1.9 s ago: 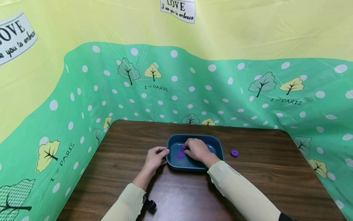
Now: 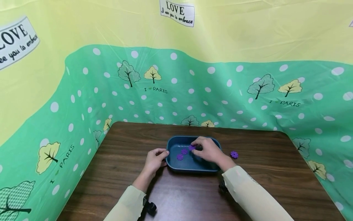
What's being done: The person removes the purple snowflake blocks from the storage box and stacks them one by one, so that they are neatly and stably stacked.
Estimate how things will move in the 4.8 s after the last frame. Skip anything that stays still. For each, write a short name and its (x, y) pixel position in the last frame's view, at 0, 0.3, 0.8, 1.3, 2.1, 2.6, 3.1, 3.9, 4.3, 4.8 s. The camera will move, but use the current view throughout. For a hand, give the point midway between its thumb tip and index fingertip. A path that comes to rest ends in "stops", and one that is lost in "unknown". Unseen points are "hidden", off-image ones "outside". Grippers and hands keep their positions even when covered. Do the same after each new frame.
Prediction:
purple snowflake block: (192, 148) (196, 147) (204, 145) (217, 144) (233, 152) stops
right hand: (197, 149) (202, 148) (210, 146) (223, 145) (242, 153) (242, 156) (242, 155) (242, 155) (243, 150) (226, 144)

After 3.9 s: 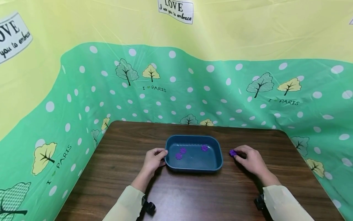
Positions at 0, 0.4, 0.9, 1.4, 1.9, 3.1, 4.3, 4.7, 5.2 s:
right hand: (241, 154) (242, 149) (225, 143) (212, 145) (208, 146) (207, 151) (204, 151) (205, 154) (202, 151)

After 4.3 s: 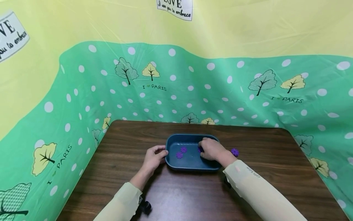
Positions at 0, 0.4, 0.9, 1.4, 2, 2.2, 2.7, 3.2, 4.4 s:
purple snowflake block: (200, 148) (200, 150) (199, 149) (202, 145) (211, 145) (215, 144) (228, 144) (234, 148) (234, 152)
right hand: (206, 151) (206, 153) (203, 150) (207, 147) (215, 146) (220, 145) (234, 145) (241, 150) (242, 153)

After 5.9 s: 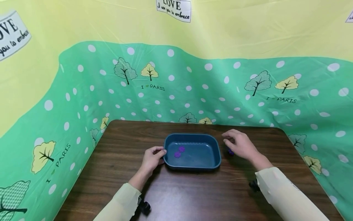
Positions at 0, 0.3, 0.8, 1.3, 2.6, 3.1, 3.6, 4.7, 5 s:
purple snowflake block: (181, 149) (181, 149) (181, 149) (181, 149) (183, 150) (183, 151) (185, 151) (208, 142) (214, 143)
right hand: (229, 138) (217, 139) (201, 142) (190, 147) (188, 153) (187, 153) (189, 153) (213, 145) (220, 145)

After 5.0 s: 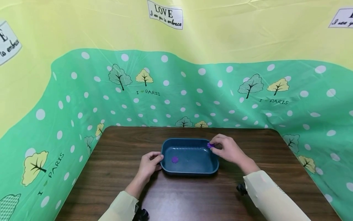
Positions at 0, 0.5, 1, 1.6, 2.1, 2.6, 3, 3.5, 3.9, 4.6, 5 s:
purple snowflake block: (210, 145) (221, 148) (227, 151) stops
right hand: (216, 147) (227, 149) (235, 153) (235, 155) (235, 155) (235, 153) (228, 147) (204, 147) (191, 152) (180, 161) (179, 162)

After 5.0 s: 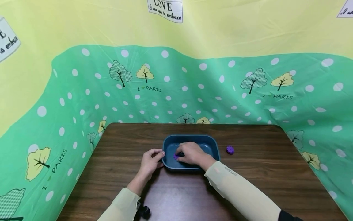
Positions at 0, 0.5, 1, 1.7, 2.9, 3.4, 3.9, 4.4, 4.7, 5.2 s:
purple snowflake block: (176, 157) (176, 157) (177, 157) (177, 157) (198, 145) (210, 143) (222, 142) (229, 146) (229, 148) (229, 150)
right hand: (181, 159) (181, 160) (180, 159) (180, 158) (203, 147) (215, 145) (227, 144) (236, 148) (237, 150) (236, 151)

